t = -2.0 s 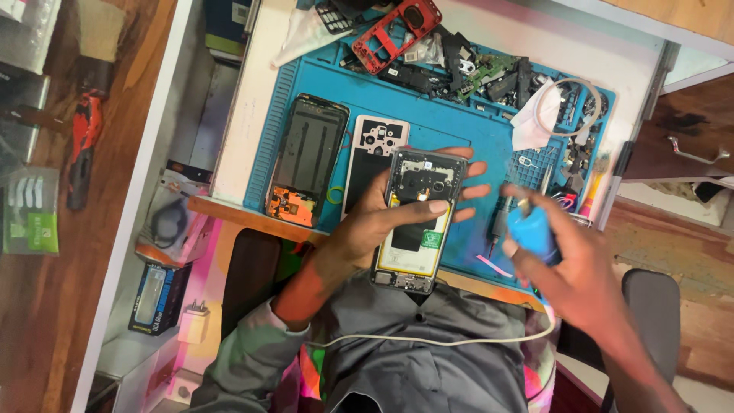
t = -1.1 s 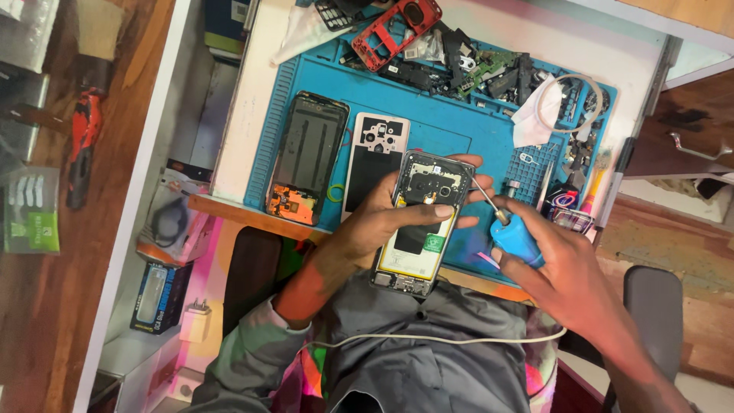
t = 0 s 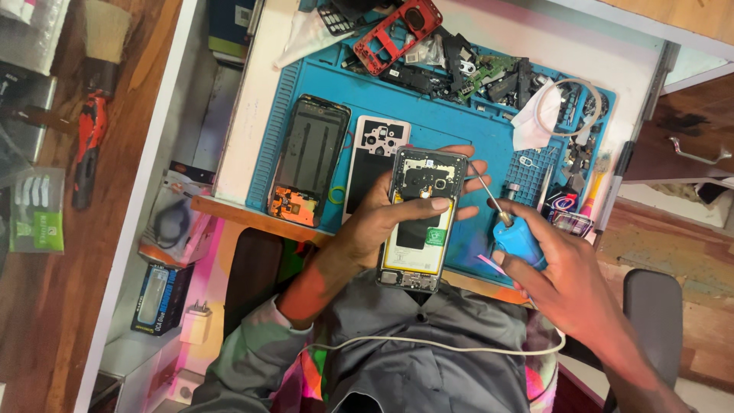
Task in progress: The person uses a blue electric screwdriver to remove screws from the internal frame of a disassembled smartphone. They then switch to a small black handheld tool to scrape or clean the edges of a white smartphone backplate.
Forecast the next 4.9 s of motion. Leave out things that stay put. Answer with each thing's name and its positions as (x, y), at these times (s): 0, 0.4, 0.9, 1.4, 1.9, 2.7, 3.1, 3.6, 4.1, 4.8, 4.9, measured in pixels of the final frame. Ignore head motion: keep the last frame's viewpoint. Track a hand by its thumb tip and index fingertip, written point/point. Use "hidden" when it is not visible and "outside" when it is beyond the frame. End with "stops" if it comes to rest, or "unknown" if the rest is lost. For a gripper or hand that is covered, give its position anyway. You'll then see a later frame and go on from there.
opened black smartphone frame with battery: (422, 220) (419, 219) (419, 220) (427, 223) (449, 211) (425, 203) (428, 209) (430, 213) stops
blue corded electric screwdriver: (518, 245) (512, 249) (515, 248) (535, 256) (546, 260) (486, 285) (461, 294) (461, 294) (465, 288) stops
left hand: (443, 205)/(463, 151) (441, 204)/(461, 151) (441, 208)/(462, 154) (452, 207)/(470, 147) (335, 156)/(438, 119) (416, 169)/(458, 139) (407, 162)/(458, 134) (408, 163)/(465, 136) (404, 166)/(466, 144) (392, 165)/(465, 148) (394, 164)/(464, 149)
right hand: (498, 256)/(500, 206) (494, 260)/(492, 212) (495, 258)/(495, 209) (504, 247)/(506, 211) (508, 264)/(534, 211) (470, 288)/(457, 245) (446, 305)/(427, 271) (451, 307)/(427, 273) (454, 301)/(435, 269) (446, 298)/(437, 263) (446, 295)/(439, 260)

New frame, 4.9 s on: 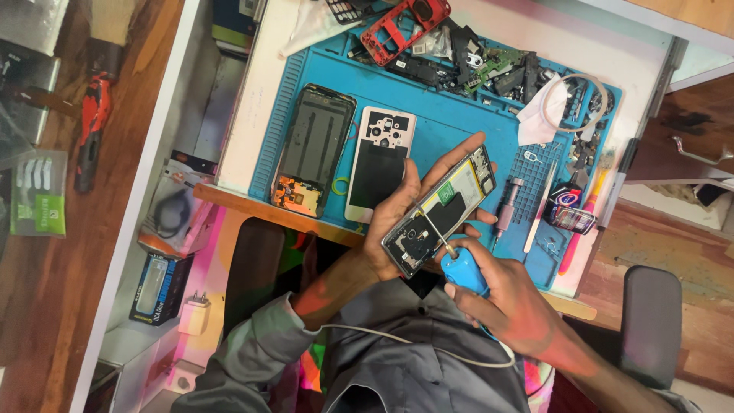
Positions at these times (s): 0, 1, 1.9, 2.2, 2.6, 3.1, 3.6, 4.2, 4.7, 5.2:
opened black smartphone frame with battery: (439, 211) (440, 211) (440, 211) (452, 223) (456, 227) (458, 225) (454, 222) (452, 220) (450, 217) (422, 191)
blue corded electric screwdriver: (467, 280) (471, 275) (510, 278) (496, 282) (494, 283) (490, 282) (480, 275) (480, 275) (481, 278) (478, 301)
left hand: (399, 157)/(470, 143) (400, 157)/(473, 141) (449, 187)/(479, 169) (461, 199)/(480, 211) (457, 195)/(477, 211) (454, 195)/(464, 214) (450, 189)/(459, 208) (446, 186)/(457, 203) (439, 186)/(449, 201) (397, 149)/(409, 164)
right hand: (449, 290)/(442, 255) (453, 285)/(448, 256) (494, 263)/(475, 229) (476, 264)/(461, 238) (469, 263)/(459, 241) (465, 267)/(464, 237) (459, 270)/(473, 233) (460, 274)/(480, 233) (461, 277)/(482, 221) (454, 294)/(472, 230)

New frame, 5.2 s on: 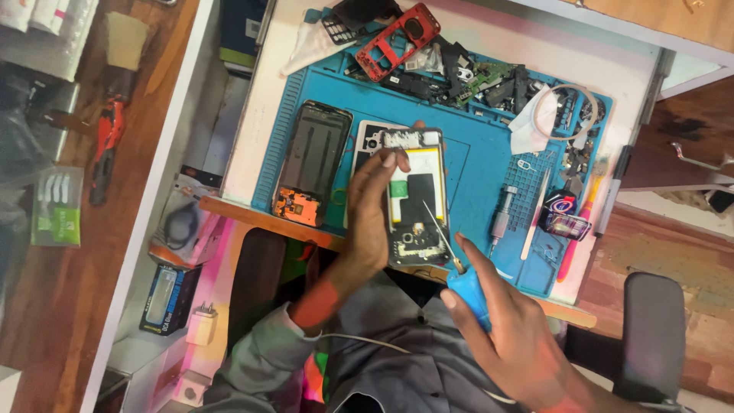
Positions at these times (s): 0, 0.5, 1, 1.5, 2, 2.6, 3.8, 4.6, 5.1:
opened black smartphone frame with battery: (416, 197) (405, 192) (386, 182) (390, 187) (379, 182) (384, 188) (389, 198) (403, 210) (412, 214)
blue corded electric screwdriver: (471, 302) (505, 278) (506, 279) (464, 334) (458, 339) (453, 333) (449, 328) (455, 319) (458, 317)
left hand: (391, 158)/(403, 172) (362, 139)/(384, 169) (316, 145)/(343, 100) (344, 140)/(375, 104) (330, 138)/(362, 107) (333, 155)/(365, 124) (336, 168)/(371, 154) (357, 180)/(390, 168) (366, 182)/(401, 171)
right hand: (448, 295)/(464, 233) (489, 253)/(489, 212) (486, 253)/(486, 212) (438, 337)/(413, 294) (433, 336)/(407, 300) (431, 329)/(408, 296) (429, 324)/(413, 306) (432, 315)/(422, 306) (435, 312)/(426, 303)

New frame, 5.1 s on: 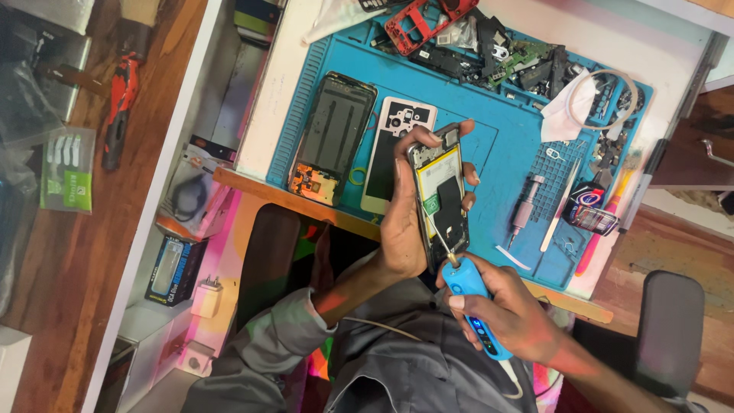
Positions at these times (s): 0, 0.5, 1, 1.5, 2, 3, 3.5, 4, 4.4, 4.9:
opened black smartphone frame with battery: (440, 197) (446, 203) (458, 213) (458, 217) (455, 227) (453, 231) (446, 232) (442, 232) (438, 227) (434, 221)
blue corded electric screwdriver: (476, 306) (478, 304) (485, 298) (524, 279) (520, 266) (528, 260) (533, 258) (540, 255) (550, 255) (553, 256)
left hand: (394, 161)/(432, 151) (400, 164)/(441, 151) (415, 169)/(463, 162) (419, 148)/(487, 153) (423, 152)/(491, 171) (480, 185)/(505, 184) (477, 182)/(496, 183) (476, 181)/(493, 182) (466, 176)/(487, 177) (460, 169)/(482, 169)
right hand: (452, 299)/(442, 290) (457, 295)/(445, 283) (463, 287)/(451, 276) (496, 281)/(480, 249) (499, 266)/(482, 233) (507, 262)/(494, 234) (508, 264)/(506, 240) (523, 265)/(528, 249) (530, 265)/(530, 243) (543, 267)/(533, 243)

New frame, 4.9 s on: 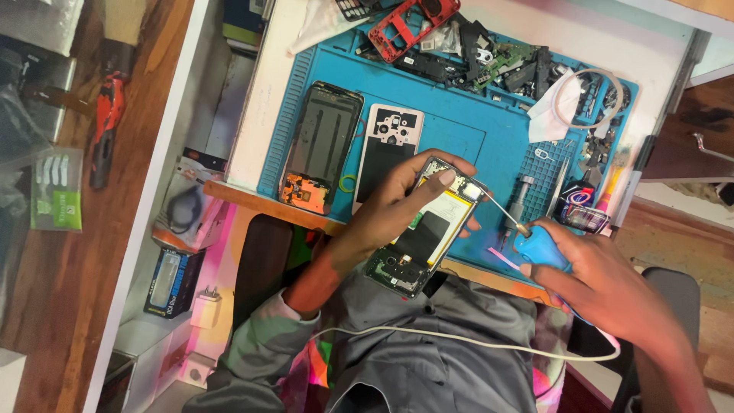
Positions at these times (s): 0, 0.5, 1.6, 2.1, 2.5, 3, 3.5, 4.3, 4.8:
opened black smartphone frame with battery: (424, 227) (422, 225) (423, 234) (420, 233) (417, 230) (418, 230) (424, 246) (428, 247) (432, 247)
blue corded electric screwdriver: (546, 257) (551, 257) (528, 253) (537, 255) (545, 255) (547, 256) (523, 256) (520, 254) (569, 247)
left hand: (448, 175)/(471, 173) (442, 172)/(465, 169) (457, 188)/(484, 181) (456, 188)/(480, 188) (448, 180)/(478, 182) (445, 178)/(481, 177) (471, 208)/(497, 198) (469, 204)/(489, 212) (465, 195)/(493, 182)
right hand: (536, 269)/(526, 244) (531, 269)/(533, 253) (506, 268)/(510, 236) (516, 268)/(517, 232) (526, 271)/(525, 231) (527, 271)/(529, 236) (503, 275)/(502, 233) (498, 268)/(503, 228) (537, 235)/(544, 214)

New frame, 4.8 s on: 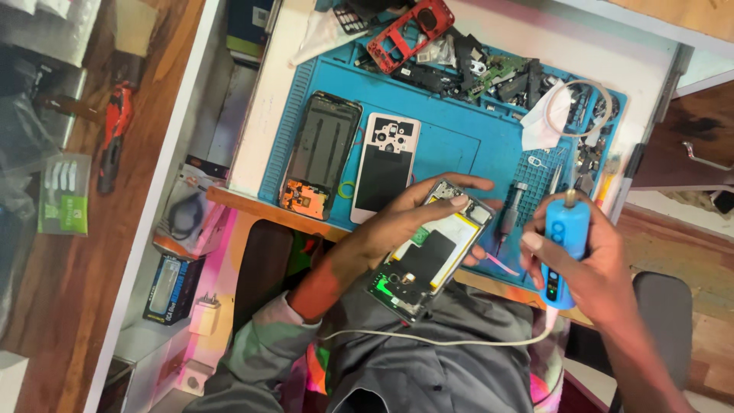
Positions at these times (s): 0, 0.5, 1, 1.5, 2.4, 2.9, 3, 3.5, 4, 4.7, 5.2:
opened black smartphone frame with battery: (430, 250) (433, 180) (506, 191) (471, 167) (470, 178) stops
blue corded electric screwdriver: (564, 250) (537, 253) (623, 220) (579, 240) (521, 303) (512, 295) (508, 299) (548, 243) (84, 354) (35, 318) (38, 313)
left hand: (461, 200)/(489, 187) (391, 152)/(382, 121) (456, 222)/(444, 185) (461, 203)/(432, 174) (521, 214)/(541, 218) (504, 227)/(527, 231) (492, 211)/(516, 215) (435, 322)/(454, 331) (305, 401)/(335, 398) (327, 408)/(340, 412) (476, 385)/(509, 394)
right hand: (533, 239)/(539, 218) (497, 249)/(509, 213) (600, 188)/(630, 169) (573, 202)/(567, 190) (528, 272)/(489, 254) (499, 293)/(497, 263) (496, 296)/(494, 262) (576, 238)/(564, 158) (94, 369)/(104, 253) (7, 337)/(43, 244) (18, 326)/(63, 245)

